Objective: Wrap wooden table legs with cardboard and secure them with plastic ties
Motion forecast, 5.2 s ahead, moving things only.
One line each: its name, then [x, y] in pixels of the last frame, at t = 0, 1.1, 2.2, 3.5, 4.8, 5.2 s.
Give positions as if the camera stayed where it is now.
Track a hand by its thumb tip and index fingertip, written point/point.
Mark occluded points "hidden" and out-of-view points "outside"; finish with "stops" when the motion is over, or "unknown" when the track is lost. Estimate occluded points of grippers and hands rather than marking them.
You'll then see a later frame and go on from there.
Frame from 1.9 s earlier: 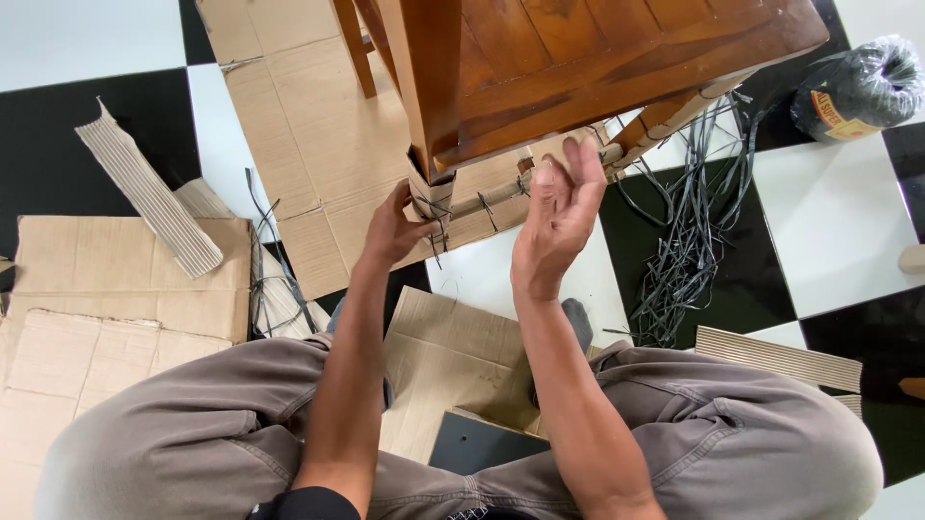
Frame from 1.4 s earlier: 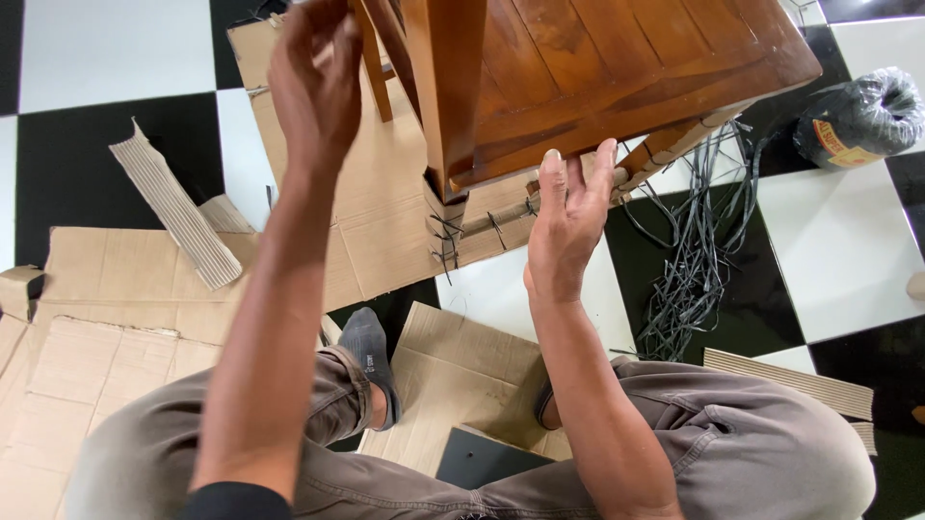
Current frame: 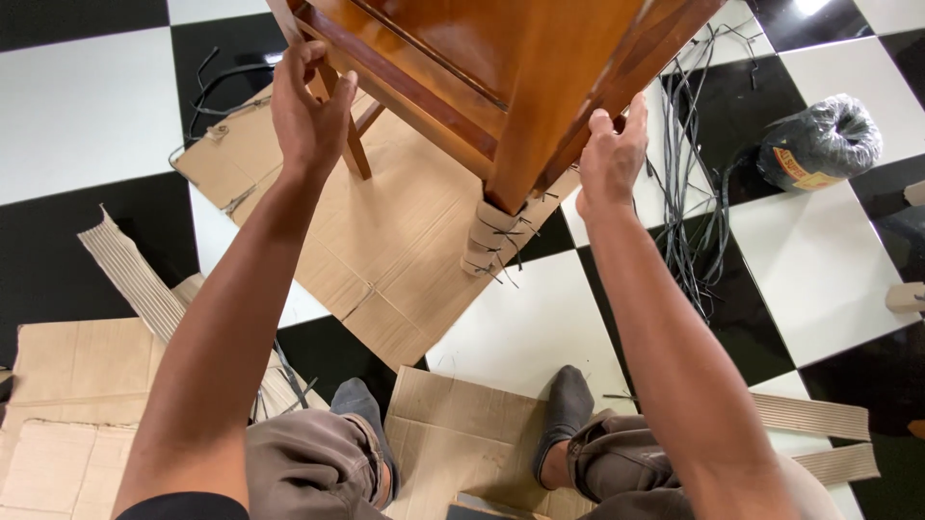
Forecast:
varnished wooden chair: [499, 79] [450, 56] [430, 66] [389, 44] [433, 52] [446, 86]
large flat cardboard sheet: [390, 224] [399, 226] [406, 234] [406, 219] [425, 230] [442, 249]
left hand: [350, 78]/[323, 49] [223, 13]/[248, 23] [231, 75]/[250, 74] [125, 74]/[190, 104] [417, 132]/[403, 109] [501, 211]/[490, 158]
right hand: [601, 119]/[638, 94] [623, 77]/[636, 61] [633, 91]/[608, 109] [572, 104]/[571, 104] [593, 12]/outside [655, 10]/[612, 5]

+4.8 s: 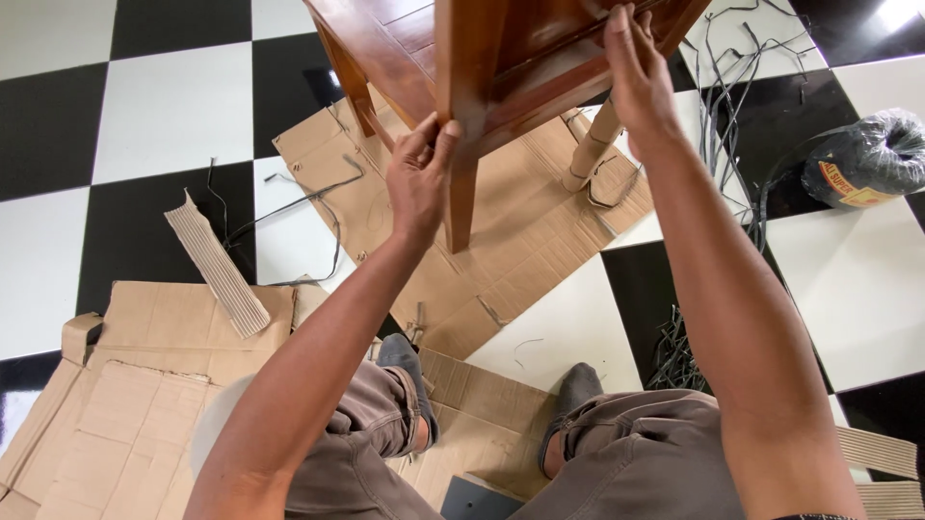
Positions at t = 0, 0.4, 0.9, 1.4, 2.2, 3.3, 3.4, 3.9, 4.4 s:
varnished wooden chair: [477, 65] [487, 97] [468, 111] [463, 153] stops
large flat cardboard sheet: [462, 231] [477, 250] [475, 275] stops
left hand: [454, 132]/[444, 114] [528, 209]/[520, 159] [541, 218]/[556, 176] [557, 258]/[548, 257] [663, 331]/[653, 323] [519, 282]/[520, 272] [471, 281]/[476, 269] [343, 372]/[345, 362] [347, 408]/[335, 397]
right hand: [619, 23]/outside [681, 20]/[646, 19] [690, 65]/[647, 67] [649, 176]/[624, 143] [734, 330]/[726, 322] [530, 338]/[530, 333] [512, 343]/[512, 340] [439, 372]/[438, 367] [431, 392]/[426, 389]

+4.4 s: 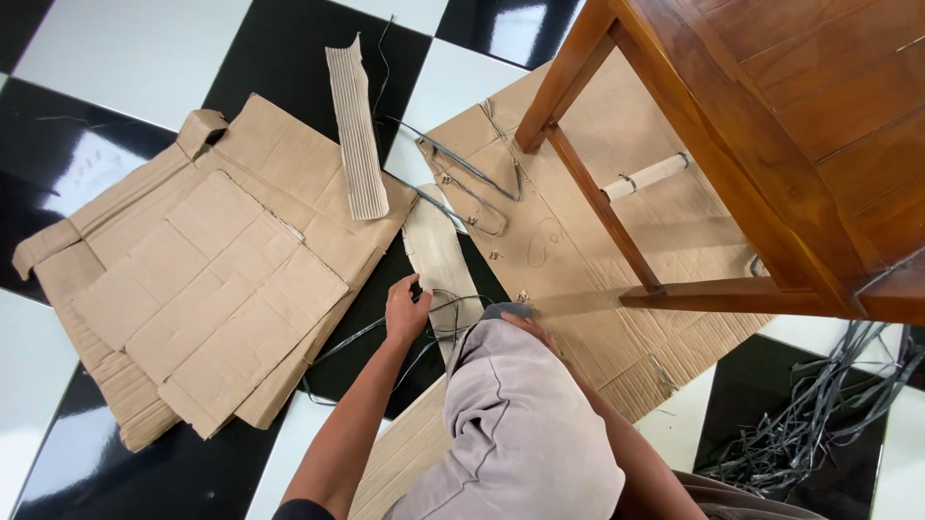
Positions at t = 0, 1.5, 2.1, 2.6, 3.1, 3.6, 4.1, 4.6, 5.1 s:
corrugated cardboard strip: [356, 133] [602, 262] [760, 305] [773, 267] [772, 271] [748, 274] [752, 264] [727, 291] [726, 291]
left hand: [428, 294]/[418, 277] [645, 207]/[657, 214] [777, 311]/[773, 271] [805, 300]/[773, 252] [805, 303]/[770, 265] [794, 315]/[780, 263] [793, 295]/[780, 258] [777, 320]/[775, 289] [766, 310]/[744, 274]
right hand: [512, 326]/[502, 319] [612, 266]/[639, 229] [781, 319]/[781, 308] [786, 296]/[813, 275] [765, 297]/[813, 279] [714, 291]/[759, 277] [736, 290]/[767, 273] [702, 317]/[740, 297] [668, 402]/[672, 406]

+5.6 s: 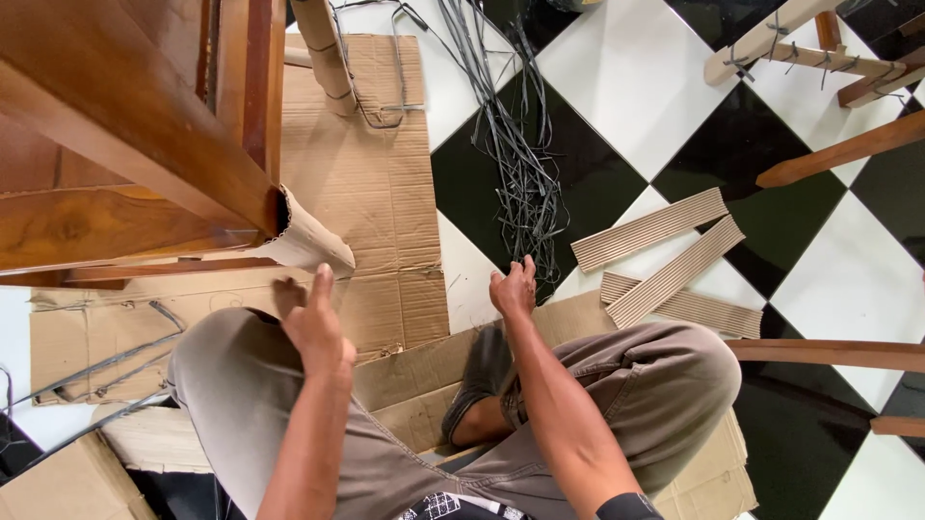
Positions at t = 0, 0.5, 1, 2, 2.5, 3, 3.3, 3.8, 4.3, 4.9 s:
corrugated cardboard strip: [308, 243] [308, 243] [308, 243] [308, 243] [308, 243] [308, 243] [320, 247] [329, 242] [312, 254] [300, 273]
black plastic tie: hidden [500, 289] [395, 244] [396, 249] [394, 272] [432, 223] [326, 224] [303, 237] [281, 250] [275, 270]
left hand: [325, 256]/[304, 286] [444, 295]/[433, 283] [408, 252]/[406, 251] [423, 260]/[417, 260] [376, 265]/[376, 274] [304, 276]/[240, 255] [339, 255]/[296, 228] [346, 257]/[322, 224] [285, 250]/[270, 216] [254, 274]/[274, 274]
right hand: [495, 275]/[511, 266] [505, 263]/[501, 256] [410, 278]/[399, 274] [423, 259]/[416, 248] [409, 267]/[410, 273] [441, 225]/[444, 233] [330, 214]/[329, 214] [304, 267]/[302, 214] [307, 258]/[304, 218] [289, 267]/[299, 225]

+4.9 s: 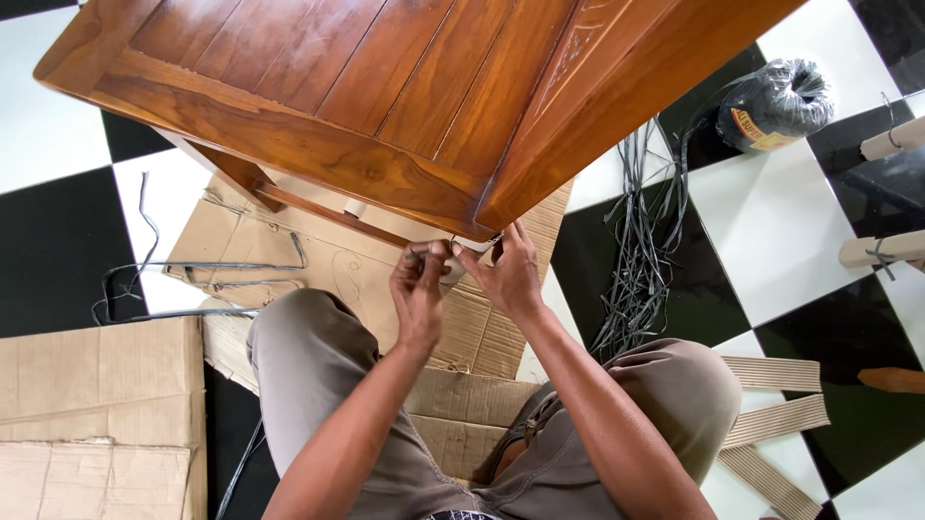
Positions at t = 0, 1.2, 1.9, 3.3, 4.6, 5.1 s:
black plastic tie: [449, 247] [484, 257] [472, 263] [475, 260] [465, 252] [455, 245]
left hand: [439, 244]/[449, 249] [464, 271]/[467, 276] [473, 282]/[470, 283] [480, 289]/[477, 291] [460, 263]/[468, 255] [455, 267]/[464, 266]
right hand: [459, 249]/[482, 220] [495, 267]/[489, 273] [478, 268]/[474, 272] [467, 262]/[466, 268] [473, 271]/[467, 269] [455, 261]/[450, 246]

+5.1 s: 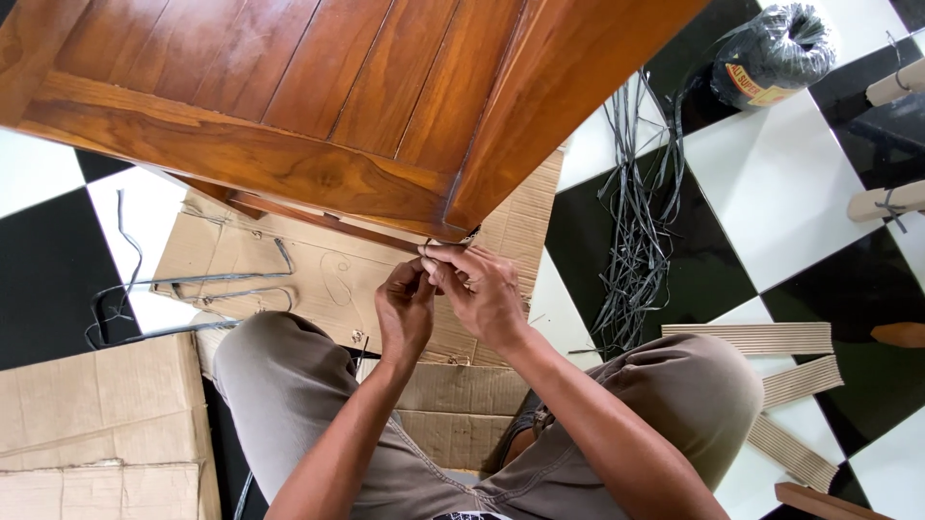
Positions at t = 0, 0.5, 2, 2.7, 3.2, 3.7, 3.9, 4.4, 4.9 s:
black plastic tie: [429, 247] [451, 252] [446, 253] [440, 252] [438, 254] [454, 264] [454, 261] [452, 258] [443, 255]
left hand: [433, 269]/[443, 267] [440, 276]/[447, 269] [438, 256]/[442, 260] [435, 260]/[438, 263] [443, 273]/[443, 262] [454, 272]/[452, 277] [448, 270]/[447, 276] [438, 269]/[439, 275] [424, 253]/[427, 260]
right hand: [428, 264]/[422, 250] [471, 260]/[460, 259] [452, 265]/[446, 265] [453, 267]/[445, 264] [456, 268]/[445, 266] [471, 269]/[469, 262] [474, 265]/[473, 258] [471, 261]/[471, 253] [472, 267]/[470, 266]

